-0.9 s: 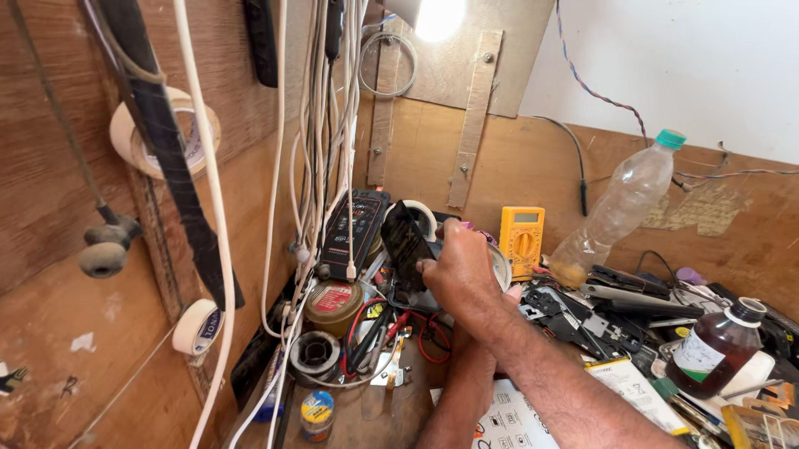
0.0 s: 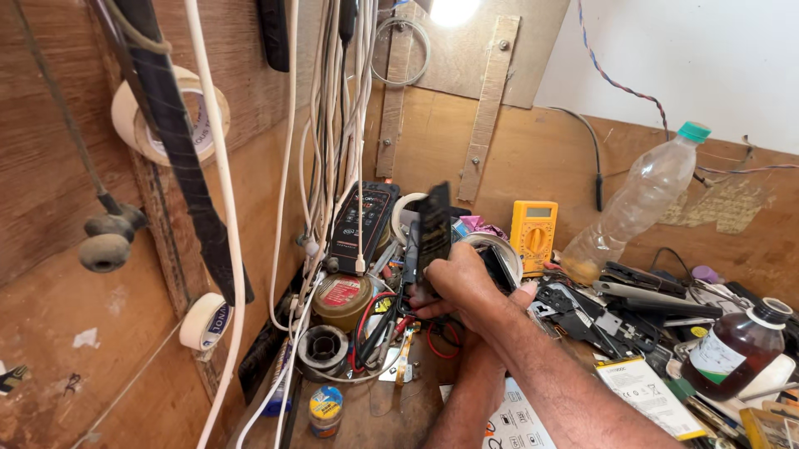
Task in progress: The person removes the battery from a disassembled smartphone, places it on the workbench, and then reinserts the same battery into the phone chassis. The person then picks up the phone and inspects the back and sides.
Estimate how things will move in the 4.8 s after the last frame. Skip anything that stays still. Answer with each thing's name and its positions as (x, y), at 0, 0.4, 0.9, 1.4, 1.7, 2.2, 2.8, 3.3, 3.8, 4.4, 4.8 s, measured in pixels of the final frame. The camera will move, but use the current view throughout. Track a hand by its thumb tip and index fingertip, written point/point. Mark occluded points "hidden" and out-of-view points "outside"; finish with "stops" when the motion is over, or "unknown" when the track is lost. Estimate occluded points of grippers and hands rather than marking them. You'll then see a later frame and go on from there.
black and gold screen protector pack: (432, 237) (455, 203) (726, 317) outside outside outside outside stops
black smartphone: (497, 269) (517, 298) (544, 338) (531, 318) (531, 328) (534, 328) (525, 326) (515, 318) (490, 306) stops
white and yellow phone battery: (649, 397) (649, 397) (649, 397) (649, 397) (649, 397) (649, 397) (662, 415) (663, 412) (542, 437) (547, 447) (547, 447)
grey phone chassis frame: (577, 324) (577, 324) (577, 324) (577, 324) (577, 324) (577, 324) (577, 324) (577, 324) (577, 324) (593, 355) (587, 352)
left hand: (531, 290)/(523, 298) (524, 291)/(519, 298) (562, 312)/(545, 312) (538, 293)/(539, 302) (536, 294)/(532, 298) (542, 298)/(538, 305) (534, 298)/(531, 304) (520, 289)/(523, 297) (486, 276)/(498, 274) stops
right hand: (427, 275)/(417, 277) (439, 231)/(429, 231) (634, 354)/(624, 350) outside outside outside outside/(727, 419) (662, 443)/(730, 411) outside/(604, 424) (623, 406)/(647, 396) (614, 408)/(636, 393)

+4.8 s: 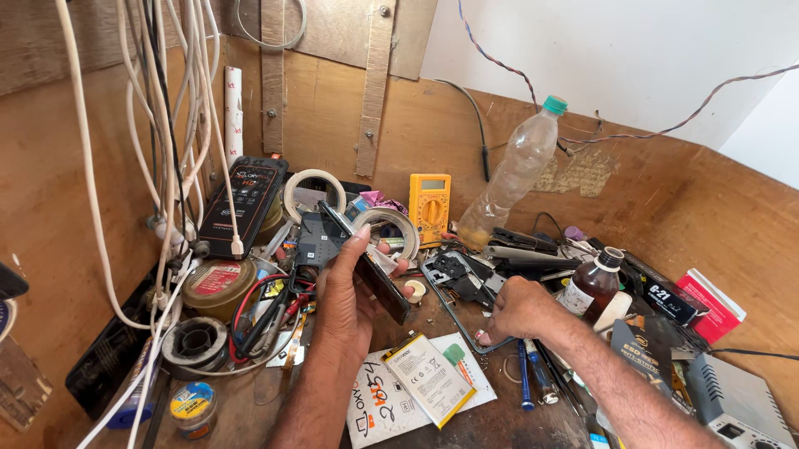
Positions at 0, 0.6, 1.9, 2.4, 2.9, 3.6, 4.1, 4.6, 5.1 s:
black smartphone: (366, 263) (367, 266) (396, 293) (395, 295) (395, 297) (391, 297) (408, 287) (410, 279) (400, 285)
grey phone chassis frame: (466, 302) (466, 291) (487, 315) stops
small clear plastic piece: hidden hidden hidden hidden hidden (486, 350) (496, 331) (461, 300) (610, 367)
left hand: (361, 234)/(376, 238) (364, 235)/(381, 243) (395, 260)/(406, 268) (396, 265)/(408, 272) (396, 262)/(409, 272) (390, 264)/(404, 272) (412, 262)/(416, 266) (419, 254)/(415, 261) (403, 254)/(407, 263)
right hand: (486, 345)/(503, 330) (481, 321)/(496, 317) outside unknown

